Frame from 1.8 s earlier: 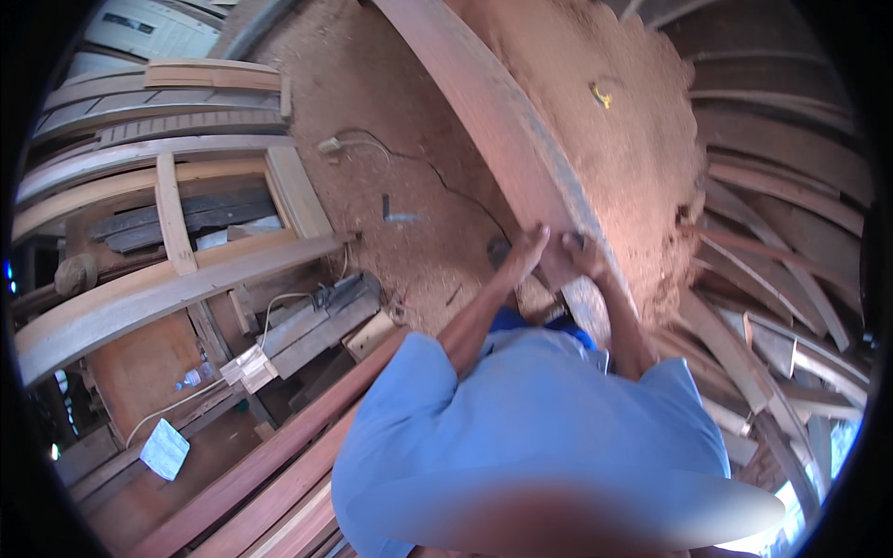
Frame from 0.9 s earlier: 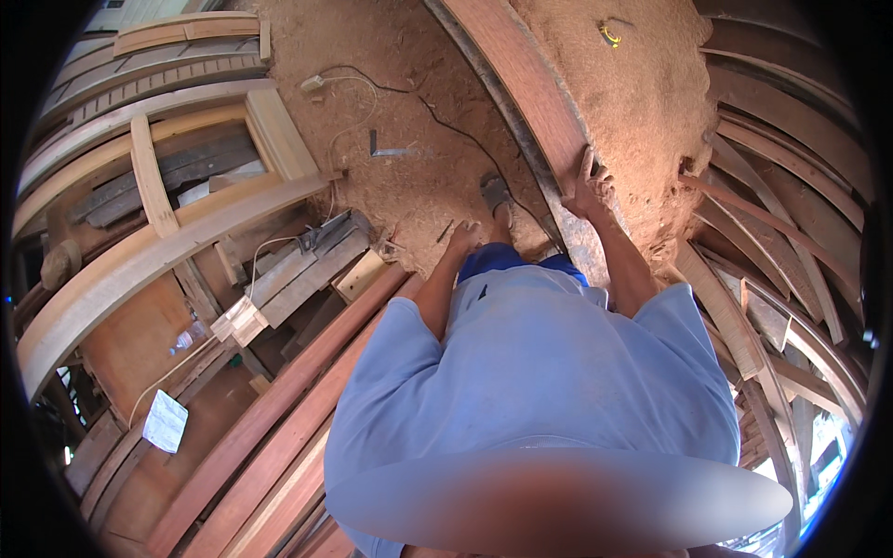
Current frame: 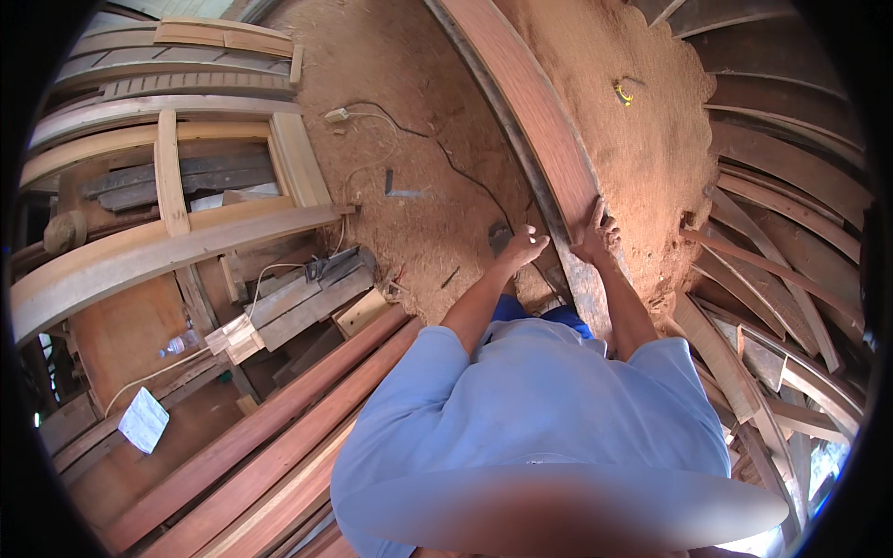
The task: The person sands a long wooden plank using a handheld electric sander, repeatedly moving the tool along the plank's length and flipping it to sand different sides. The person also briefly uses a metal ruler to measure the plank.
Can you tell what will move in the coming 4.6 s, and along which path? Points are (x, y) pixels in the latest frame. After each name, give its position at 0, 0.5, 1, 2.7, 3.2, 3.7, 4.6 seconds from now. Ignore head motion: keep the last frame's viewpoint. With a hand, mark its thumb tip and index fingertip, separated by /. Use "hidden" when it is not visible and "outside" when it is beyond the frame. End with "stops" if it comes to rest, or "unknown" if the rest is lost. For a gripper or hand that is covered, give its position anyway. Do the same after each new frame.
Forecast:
long wooden plank: (534, 105) (480, 94) (505, 101) (475, 91) (506, 71) (497, 67) (502, 98)
black power cord with yellow tape: (472, 179) (472, 179) (472, 179) (472, 179) (472, 179) (472, 179) (565, 309)
left hand: (548, 240)/(529, 231) (536, 237)/(524, 237) (525, 231)/(532, 243) (521, 251)/(515, 250) (563, 248)/(541, 245) (561, 244)/(544, 225) (564, 351)/(567, 329)
right hand: (576, 250)/(607, 199) (525, 265)/(559, 215) (539, 244)/(563, 226) (538, 260)/(549, 258) (594, 249)/(596, 240) (657, 355)/(666, 344) (653, 354)/(644, 359)

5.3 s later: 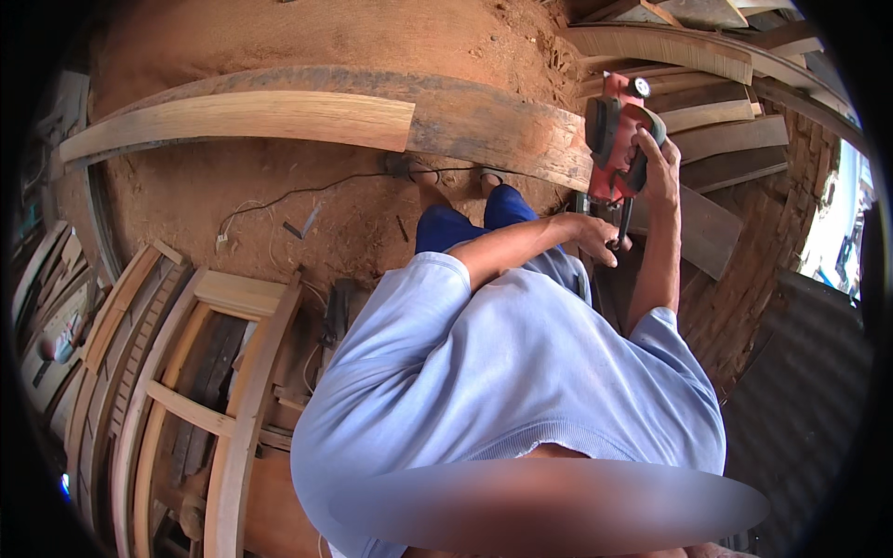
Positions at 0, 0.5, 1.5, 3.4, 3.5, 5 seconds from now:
red electric planer-sander: (618, 139) (551, 129) (326, 103) (146, 122) (145, 122) (80, 144)
black power cord with yellow tape: (565, 209) (528, 205) (418, 242) (300, 157) (298, 156) (214, 134)
left hand: (609, 268)/(627, 241) (537, 218)/(533, 209) (404, 237)/(397, 243) (277, 118)/(268, 132) (278, 118)/(267, 132) (147, 145)/(150, 148)
right hand: (641, 131)/(637, 137) (567, 123)/(567, 141) (326, 115)/(350, 106) (127, 127)/(143, 116) (125, 126)/(142, 114) (71, 152)/(83, 142)

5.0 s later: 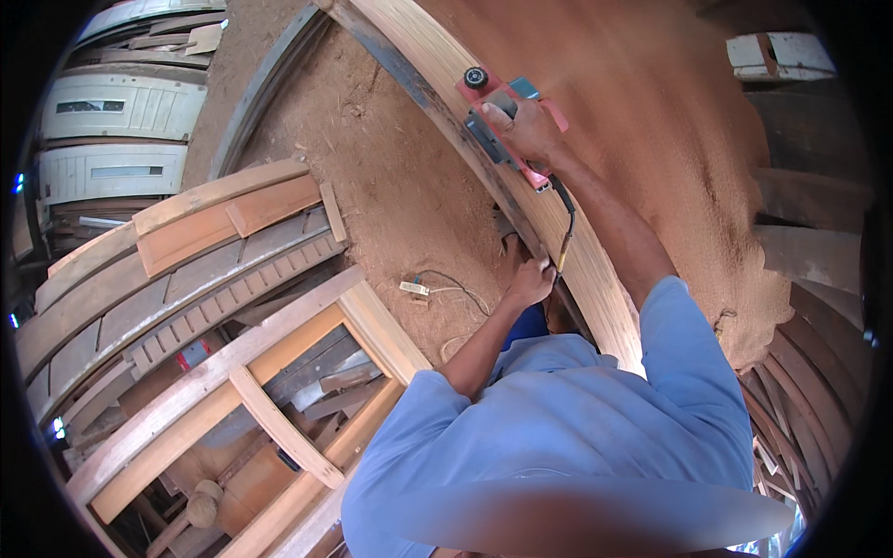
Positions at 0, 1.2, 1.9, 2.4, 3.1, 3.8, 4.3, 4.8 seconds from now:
red electric planer-sander: (508, 126) outside outside (535, 70) (612, 419) (552, 479) (596, 482) (643, 499)
black power cord with yellow tape: (555, 276) (434, 93) (446, 70) (465, 151) (539, 423) hidden hidden hidden
left hand: (553, 272)/(544, 269) (440, 77)/(423, 75) (444, 80)/(426, 78) (440, 76)/(424, 77) (560, 266)/(582, 234) (578, 306)/(609, 281) (592, 310)/(608, 278) (626, 354)/(632, 325)
right hand: (486, 110)/(504, 122) outside outside (554, 43)/(550, 56) (631, 429)/(617, 427) (565, 489)/(562, 485) (606, 492)/(601, 486) (652, 501)/(649, 494)

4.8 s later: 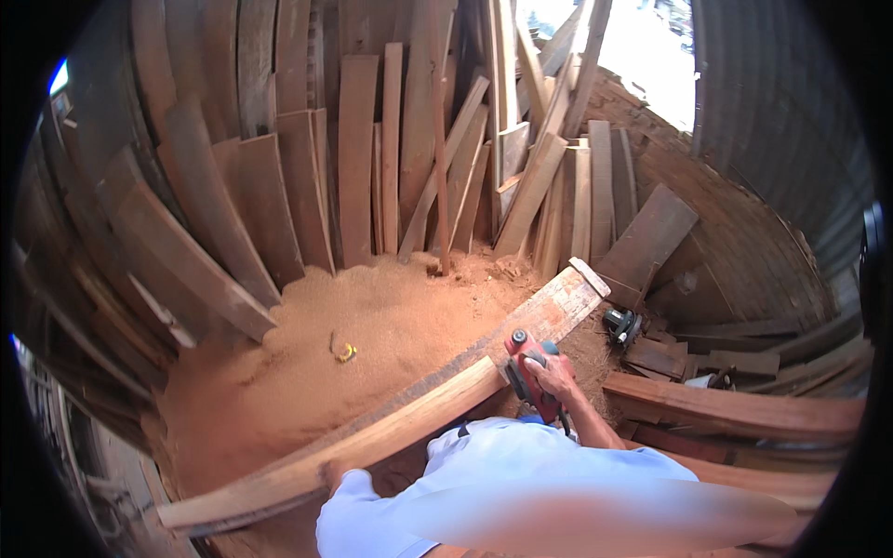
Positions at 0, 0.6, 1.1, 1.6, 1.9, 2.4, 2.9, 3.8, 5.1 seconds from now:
red electric planer-sander: (534, 374) (500, 354) (462, 357) (498, 369) (456, 397) (390, 439) (330, 469) (269, 491) (193, 511)
black power cord with yellow tape: hidden (502, 400) (529, 361) (551, 366) (542, 366) (507, 424) (485, 478) outside (283, 557)
left hand: (359, 450)/(334, 447) (433, 427)/(408, 417) (441, 428)/(415, 423) (550, 384)/(533, 387) (555, 365)/(538, 366) (512, 423)/(512, 426) (491, 478)/(495, 483) outside outside
right hand: (529, 362)/(530, 365) (488, 340)/(498, 348) (458, 355)/(472, 354) (512, 368)/(510, 361) (467, 396)/(469, 387) (381, 448)/(392, 433) (317, 478)/(332, 464) (251, 494)/(262, 485) (185, 516)/(194, 510)

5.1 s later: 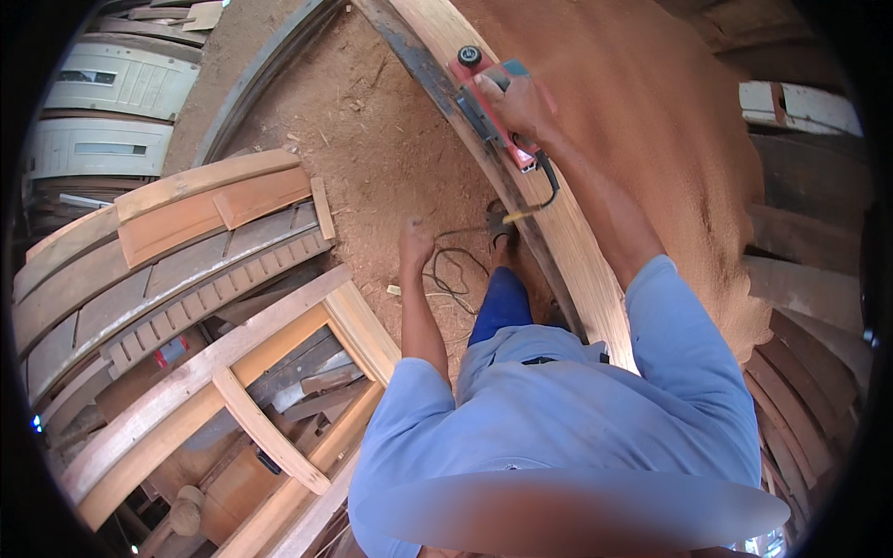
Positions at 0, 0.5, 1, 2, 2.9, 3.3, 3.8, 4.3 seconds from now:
red electric planer-sander: (498, 105) (423, 14) outside (638, 269) (533, 492) (543, 500) (605, 514) (661, 497)
black power cord with yellow tape: (440, 237) (435, 121) (434, 70) hidden (489, 492) hidden hidden hidden
left hand: (424, 232)/(417, 219) (428, 78)/(416, 84) (427, 77)/(412, 86) (433, 80)/(410, 80) (579, 381)/(608, 369) (599, 410)/(625, 410) (612, 423)/(623, 422) (606, 436)/(627, 431)
right hand: (479, 87)/(495, 95) outside/(425, 12) outside (659, 270)/(646, 282) (544, 499)/(537, 492) (551, 509)/(546, 502) (612, 519)/(605, 513) (664, 498)/(671, 486)

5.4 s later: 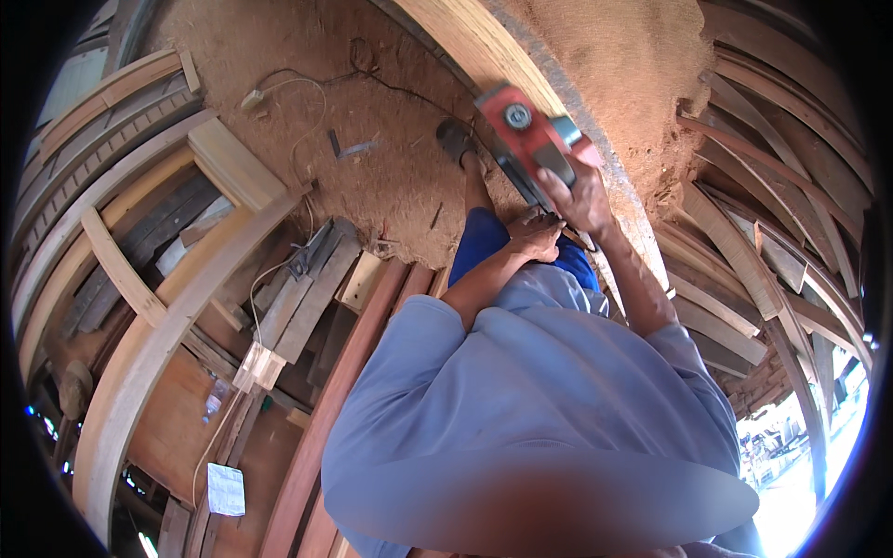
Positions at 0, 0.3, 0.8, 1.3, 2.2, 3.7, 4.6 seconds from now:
red electric planer-sander: (539, 151) (478, 70) outside outside outside hidden hidden
black power cord with yellow tape: (544, 223) (518, 207) (434, 183) (364, 151) (202, 49) hidden hidden
left hand: (553, 241)/(560, 220) (521, 218)/(519, 199) (433, 192)/(424, 181) (362, 155)/(359, 159) (195, 52)/(193, 57) unknown
right hand: (544, 173)/(551, 162) (463, 70)/(489, 69) outside outside unknown

